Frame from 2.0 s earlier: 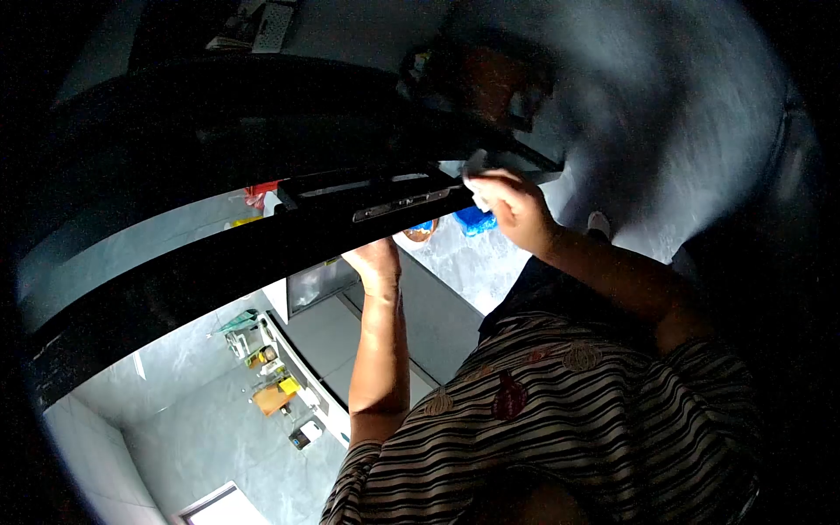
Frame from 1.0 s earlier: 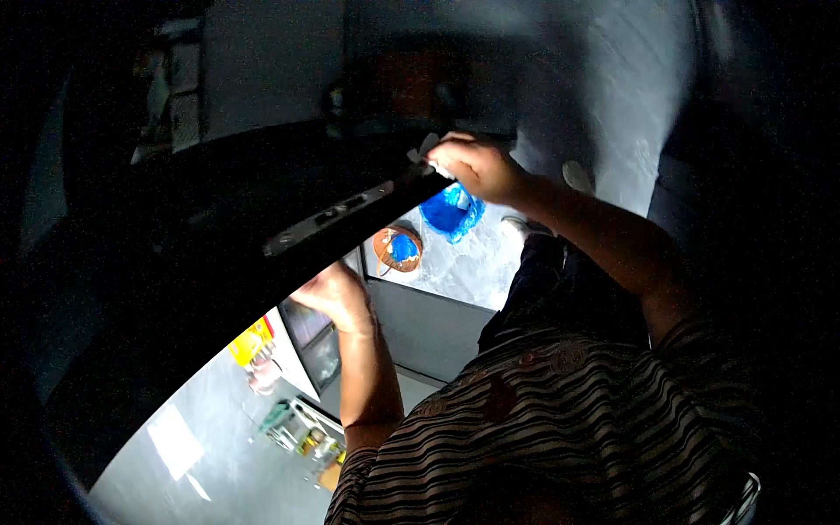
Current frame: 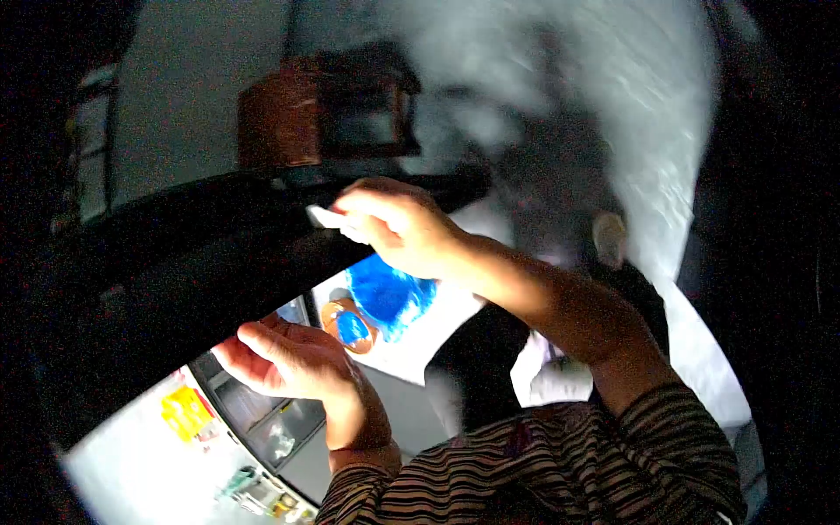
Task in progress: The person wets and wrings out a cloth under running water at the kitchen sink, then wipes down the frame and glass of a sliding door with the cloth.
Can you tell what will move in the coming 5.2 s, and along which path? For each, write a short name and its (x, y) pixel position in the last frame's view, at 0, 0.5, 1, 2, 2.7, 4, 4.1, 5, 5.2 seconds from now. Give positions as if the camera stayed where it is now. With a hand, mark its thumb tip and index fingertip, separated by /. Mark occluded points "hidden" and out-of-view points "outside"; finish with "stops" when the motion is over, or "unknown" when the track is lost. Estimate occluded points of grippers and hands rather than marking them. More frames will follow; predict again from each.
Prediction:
white cloth: (331, 219) (366, 241) (372, 235) (130, 369) (136, 384) hidden hidden (221, 462) (396, 328)
left hand: (240, 326)/(209, 320) (305, 316)/(255, 306) (436, 280)/(404, 261) (424, 270)/(410, 261) (436, 273)/(421, 264) (452, 284)/(443, 269) (453, 285)/(442, 270) (458, 280)/(444, 263) (451, 279)/(444, 260)
right hand: (349, 224)/(339, 217) (358, 238)/(349, 228) (373, 241)/(359, 226) (150, 391)/(135, 350) (144, 406)/(131, 357) unknown

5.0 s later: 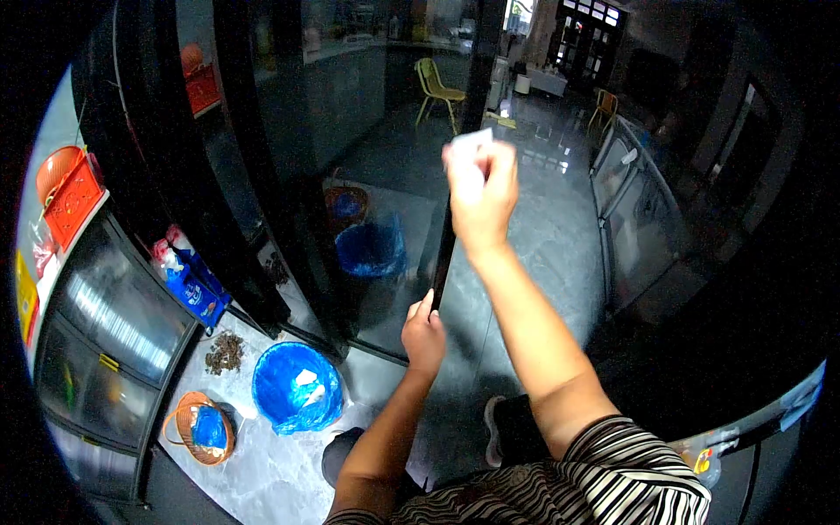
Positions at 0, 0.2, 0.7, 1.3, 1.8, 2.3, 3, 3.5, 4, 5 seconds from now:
white cloth: (470, 147) (447, 253) (453, 235) (484, 74) (450, 252) (440, 301) (440, 296) (431, 330) (427, 352) (451, 221)
left hand: (433, 313)/(431, 295) (425, 315)/(429, 296) (421, 315)/(430, 297) (425, 314)/(432, 295) (421, 316)/(429, 301) (420, 316)/(424, 299) (413, 307)/(424, 299) (410, 312)/(418, 300) (412, 315)/(415, 301) (398, 368)/(413, 356)
right hand: (449, 157)/(477, 160) (437, 245)/(458, 247) (436, 238)/(458, 239) (482, 78)/(498, 66) (450, 269)/(454, 250) (445, 316)/(444, 295) (437, 319)/(443, 297) (427, 348)/(432, 333) (420, 355)/(427, 350) (427, 227)/(462, 192)

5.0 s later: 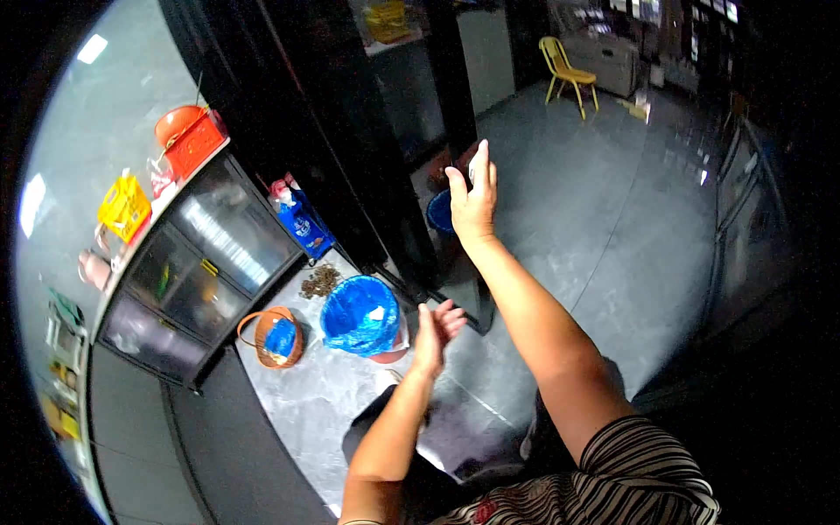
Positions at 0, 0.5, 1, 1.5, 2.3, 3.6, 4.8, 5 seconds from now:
white cloth: (474, 168) (455, 52) (438, 4) outside hidden outside outside outside
left hand: (424, 304)/(450, 303) (474, 340)/(484, 338) (491, 342)/(494, 339) (508, 345)/(512, 340) (530, 342)/(533, 337) (518, 347)/(520, 340) (517, 367)/(517, 360) (516, 372)/(515, 366)
right hand: (449, 170)/(485, 142) (430, 78)/(466, 21) (423, 61)/(431, 10) outside outside outside outside outside

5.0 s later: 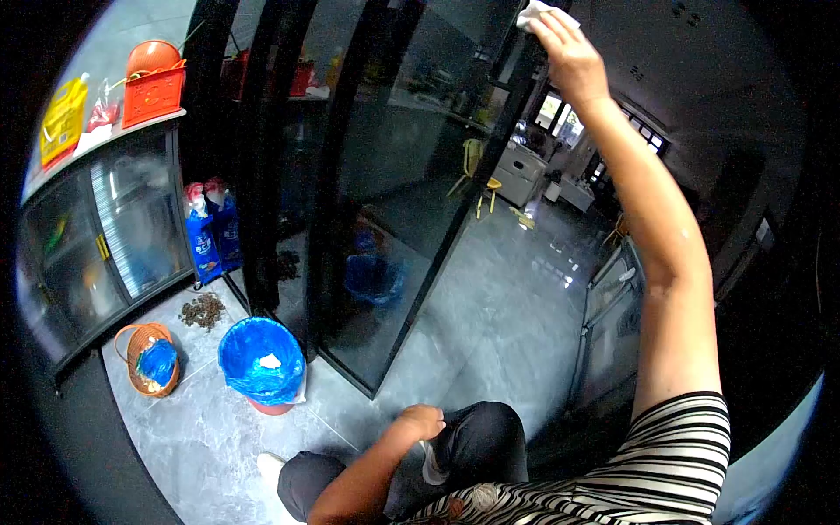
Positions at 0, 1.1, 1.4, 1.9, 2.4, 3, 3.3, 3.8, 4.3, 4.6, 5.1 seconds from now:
white cloth: (539, 17) (436, 189) (451, 169) (371, 324) (376, 360) (396, 345) (399, 354) (406, 341) (501, 153) (475, 188) (488, 141)
left hand: (443, 426)/(437, 422) (434, 429)/(425, 425) (431, 427)/(423, 423) (368, 350)/(360, 340) (362, 349)/(358, 344) (385, 349)/(385, 344) (379, 344)/(375, 334) (378, 348)/(369, 339) (396, 354)/(398, 350) stops
right hand: (549, 46)/(531, 27) (443, 211)/(442, 187) (458, 201)/(458, 176) (385, 320)/(374, 309) (390, 349)/(378, 346) (413, 345)/(403, 339) (420, 345)/(411, 346) (419, 332)/(410, 328) (488, 180)/(504, 157) (457, 214)/(479, 185) (480, 157)/(494, 128)

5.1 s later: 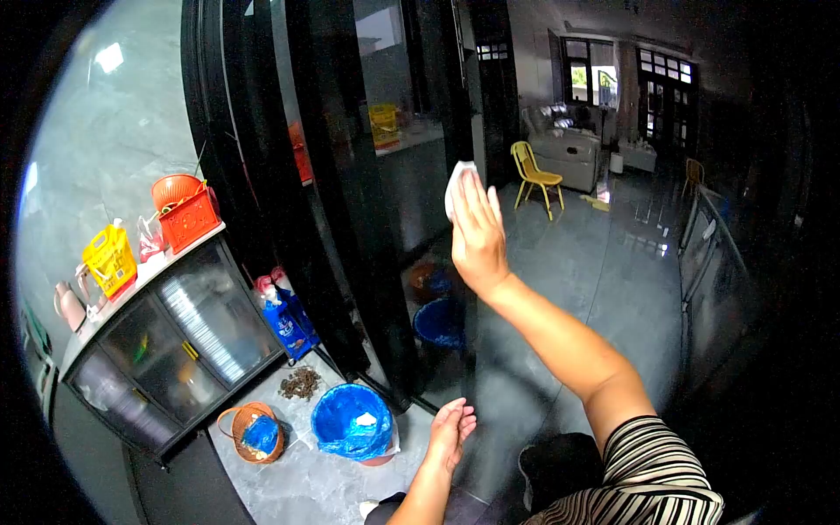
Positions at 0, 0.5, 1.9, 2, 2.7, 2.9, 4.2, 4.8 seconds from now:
white cloth: (458, 184) hidden outside (439, 8) (469, 161) (447, 187) hidden hidden
left hand: (458, 405)/(464, 400) (460, 406)/(465, 400) (461, 418)/(467, 413) (461, 418)/(466, 414) (455, 422)/(461, 416) (454, 420)/(460, 415) (464, 435)/(470, 432) (456, 438)/(461, 437)
right hand: (460, 203)/(456, 168) outside outside outside (439, 192)/(473, 163) (433, 194)/(465, 166) (446, 370)/(468, 355) (445, 396)/(463, 381)

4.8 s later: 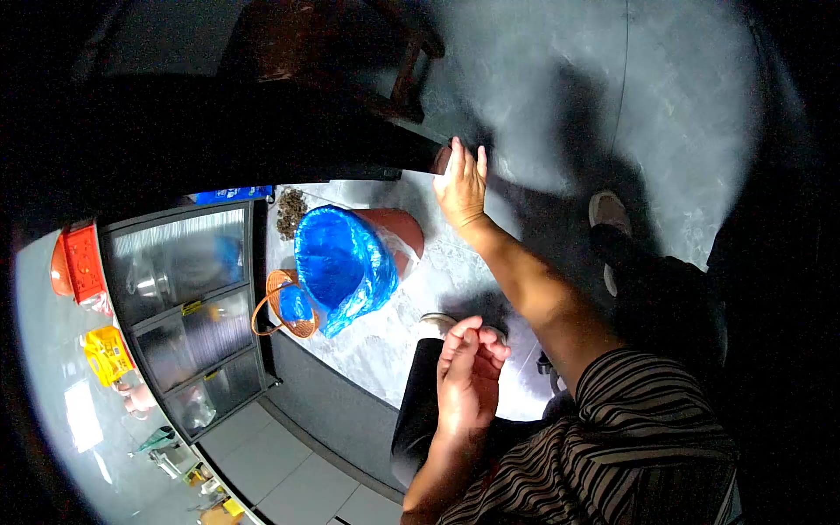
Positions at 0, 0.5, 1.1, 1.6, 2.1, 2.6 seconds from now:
white cloth: hidden (476, 183) (431, 140) hidden hidden hidden
left hand: (464, 333)/(475, 322) (469, 314)/(480, 304) (484, 336)/(495, 321) (446, 345)/(456, 329) (423, 326)/(429, 305) (367, 327)/(377, 304)
right hand: (437, 170)/(455, 135) (476, 187)/(485, 160) (433, 141)/(424, 141) unknown

